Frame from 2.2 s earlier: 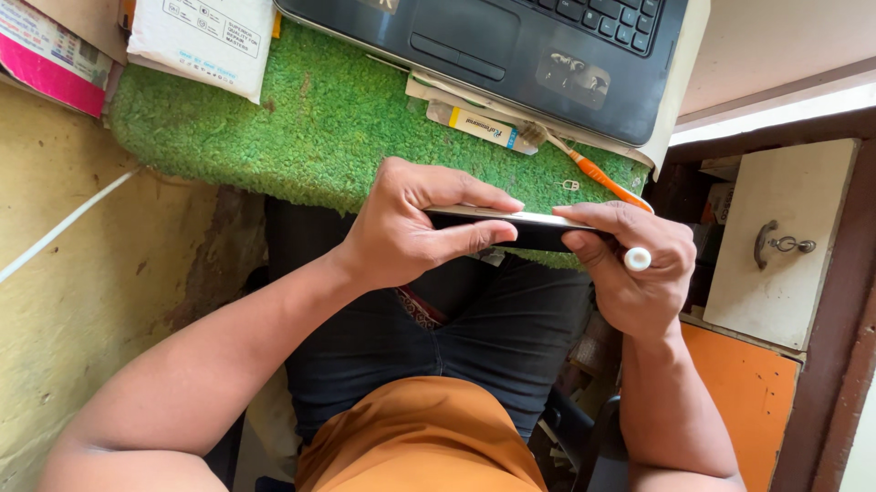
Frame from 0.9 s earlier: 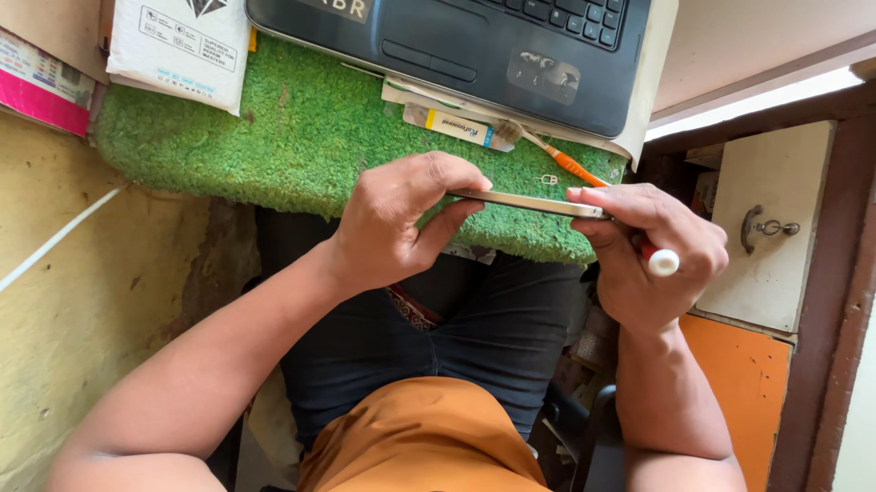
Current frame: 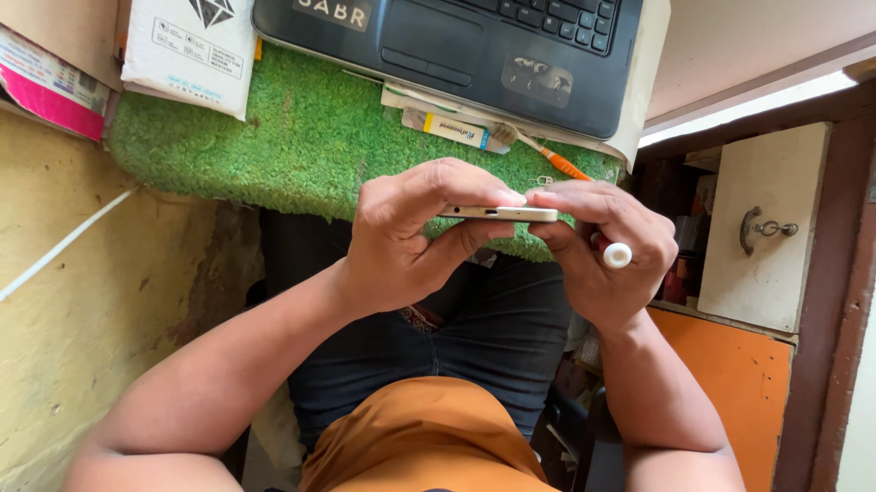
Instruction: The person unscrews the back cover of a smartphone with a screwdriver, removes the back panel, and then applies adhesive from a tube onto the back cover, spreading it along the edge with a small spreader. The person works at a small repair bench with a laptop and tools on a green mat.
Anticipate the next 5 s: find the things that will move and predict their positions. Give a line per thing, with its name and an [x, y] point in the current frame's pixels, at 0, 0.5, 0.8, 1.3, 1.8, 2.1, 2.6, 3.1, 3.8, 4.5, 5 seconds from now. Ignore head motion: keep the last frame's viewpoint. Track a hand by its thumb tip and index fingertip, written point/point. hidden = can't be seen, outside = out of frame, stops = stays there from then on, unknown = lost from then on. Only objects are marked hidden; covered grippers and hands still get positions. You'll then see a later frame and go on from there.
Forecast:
smartphone with black screen and pale edges: [498, 215] [516, 216] [503, 221] [518, 212] [509, 201] [507, 215] [502, 215] [408, 114] [442, 164] [440, 169] [447, 179]
red and white screwdriver: [609, 250] [595, 255] [602, 266] [647, 247] [638, 230] [600, 229] [584, 225] [498, 177] [473, 199] stops
small metal SIM ejector pin: [545, 180] [545, 180] [545, 180] [545, 180] [545, 180] [545, 180] hidden hidden hidden hidden [518, 174]
left hand: [514, 226]/[509, 202] [509, 226]/[509, 203] [510, 235]/[519, 198] [496, 228]/[498, 205] [486, 201]/[492, 178] [502, 211]/[503, 191] [497, 213]/[499, 194] [393, 127]/[390, 109] [422, 173]/[424, 149] [421, 179]/[424, 153] [434, 187]/[433, 165]
right hand: [531, 217]/[551, 194] [524, 224]/[541, 197] [534, 223]/[548, 199] [559, 215]/[579, 194] [549, 213]/[567, 185] [530, 212]/[535, 189] [521, 211]/[527, 190] [516, 200]/[488, 156] [535, 141]/[541, 133] [533, 152]/[538, 148] [530, 171]/[511, 137]

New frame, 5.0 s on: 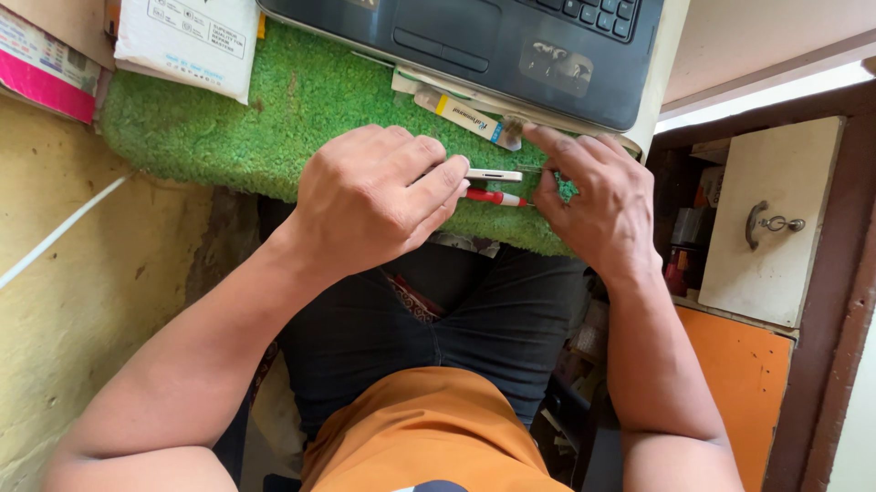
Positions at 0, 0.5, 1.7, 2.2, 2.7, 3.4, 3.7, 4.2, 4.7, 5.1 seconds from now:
smartphone with black screen and pale edges: [472, 175] [475, 178] [472, 176] [469, 173] [415, 76] [420, 142] [418, 144] [426, 161] [437, 176] [444, 184]
red and white screwdriver: [501, 198] [501, 198] [501, 198] [501, 198] [501, 198] [501, 198] [501, 198] [501, 198] [526, 164] [524, 167]
small metal SIM ejector pin: [538, 168] [512, 167] hidden hidden hidden [553, 169] [550, 169] [550, 169] hidden hidden
left hand: [459, 183]/[459, 161] [466, 186]/[460, 166] [460, 183]/[457, 162] [446, 185]/[455, 151] [412, 94]/[404, 34] [357, 106]/[455, 122] [357, 109]/[450, 124] [367, 128]/[459, 142] [379, 140]/[467, 156] [390, 147]/[474, 168]
right hand: [550, 165]/[533, 130] [513, 175]/[528, 147] [504, 183]/[483, 163] [503, 178]/[496, 169] [587, 151]/[627, 117] [564, 178]/[577, 163] [534, 195]/[537, 188] [510, 212]/[522, 193] [539, 177]/[543, 168] [526, 186]/[542, 166]

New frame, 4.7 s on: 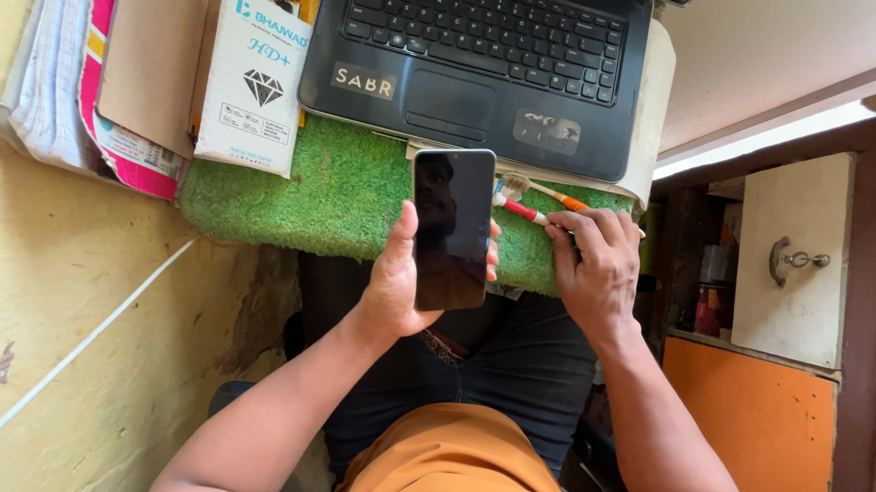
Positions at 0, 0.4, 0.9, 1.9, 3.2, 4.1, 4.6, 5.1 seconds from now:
smartphone with black screen and pale edges: [453, 230] [460, 236] [457, 231] [452, 229] [447, 221] [419, 136] [500, 188] [513, 148]
red and white screwdriver: [532, 216] [531, 219] [530, 218] [530, 218] [525, 218] [518, 216] stops
left hand: [401, 202]/[480, 211] [412, 206]/[487, 220] [408, 204]/[484, 214] [402, 201]/[480, 212] [394, 194]/[474, 194] [398, 159]/[405, 137] [468, 205]/[466, 165] [469, 204]/[458, 184]
right hand: [551, 225]/[554, 217] [539, 234]/[552, 216] [539, 234]/[549, 216] [538, 235]/[549, 215] [536, 233]/[545, 214] [533, 223]/[535, 206] [528, 229]/[529, 180] [526, 213]/[556, 115]

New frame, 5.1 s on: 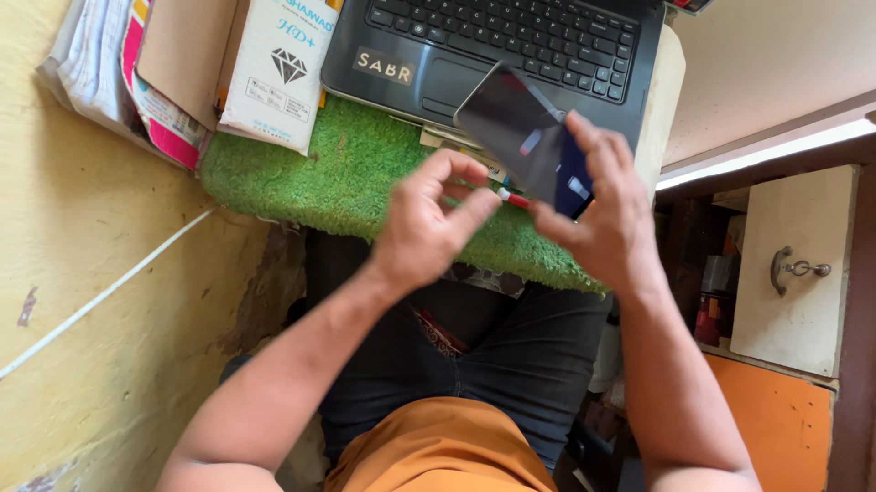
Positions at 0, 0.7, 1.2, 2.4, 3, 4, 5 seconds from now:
smartphone with black screen and pale edges: [531, 142] [540, 118] [549, 131] stops
red and white screwdriver: [524, 202] [524, 202] [524, 202] [546, 194] [603, 172] [617, 174] [589, 183]
white packet with diamond logo: [281, 66] [343, 50] [333, 53] [290, 94] stops
copper-backed phone panel with flex cable: hidden [262, 52] [266, 22] [497, 250] [519, 236] stops
left hand: [485, 194]/[475, 174] [394, 137]/[340, 66] [301, 83]/[258, 50] [461, 263]/[485, 245] [484, 259]/[504, 238] [308, 149]/[336, 120] [433, 172]/[403, 133]
right hand: [539, 206]/[574, 112] [551, 170]/[573, 92] [570, 176]/[596, 121] [553, 204]/[561, 193] [607, 187]/[618, 180] [617, 182]/[631, 181] [591, 191]/[607, 191]

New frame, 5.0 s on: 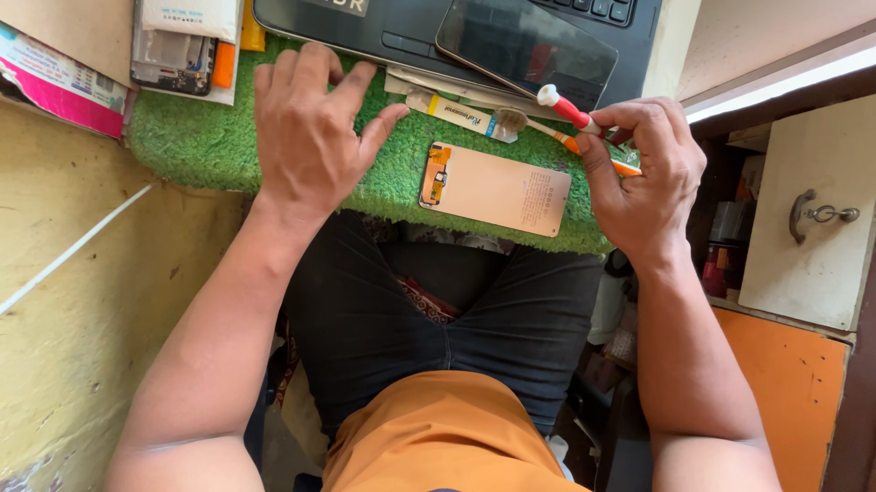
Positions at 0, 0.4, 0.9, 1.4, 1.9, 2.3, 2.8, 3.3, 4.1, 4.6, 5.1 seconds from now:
red and white screwdriver: [579, 119] [563, 124] [568, 126] [525, 138] stops
copper-backed phone panel with flex cable: [495, 189] [495, 189] [495, 189] [495, 189] [504, 195] [504, 203] [516, 206] [514, 216] [515, 215] [517, 213] [523, 212]
green and black screwdriver: hidden [434, 100] [452, 123] [511, 174] [623, 130] [550, 194] [549, 203] [548, 219] [548, 221] [552, 217] [572, 163]
left hand: [402, 117]/[361, 70] [412, 116]/[384, 86] [431, 108]/[444, 96] [501, 193]/[503, 173] [460, 228]/[459, 140] [466, 238]/[465, 157] [439, 263]/[455, 194] [432, 263]/[451, 203] [436, 259]/[454, 209] [438, 257]/[458, 209] [451, 268]/[463, 205]
right hand: [583, 129]/[601, 129] [574, 137]/[589, 136] [583, 141]/[596, 131] [520, 188]/[552, 137] [600, 144]/[637, 111] [524, 199]/[556, 189] [537, 206]/[548, 191] [534, 220]/[547, 211] [533, 219]/[551, 215] [537, 215]/[553, 208] [590, 179]/[571, 176]

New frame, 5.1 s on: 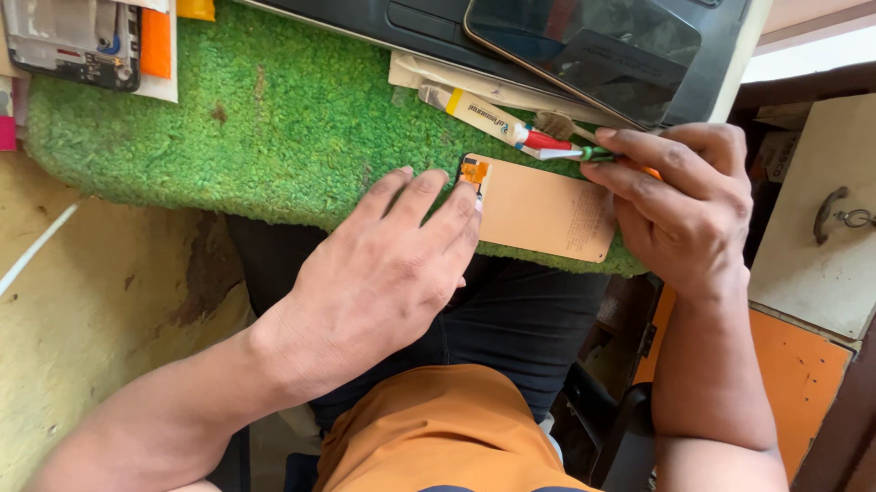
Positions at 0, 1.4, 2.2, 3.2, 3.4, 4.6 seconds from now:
copper-backed phone panel with flex cable: [535, 209] [539, 206] [518, 193] [519, 185] stops
green and black screwdriver: [597, 153] [604, 133] stops
white and yellow adhesive tube: [483, 116] [606, 164] [569, 256] [536, 234] stops
left hand: [452, 279]/[469, 206] [451, 264]/[468, 205] [446, 268]/[465, 191] [446, 261]/[466, 188] [448, 268]/[468, 190] [445, 258]/[464, 188]
right hand: [614, 170]/[595, 169] [589, 164]/[592, 146] [493, 228]/[512, 201] [512, 221]/[507, 200] stops

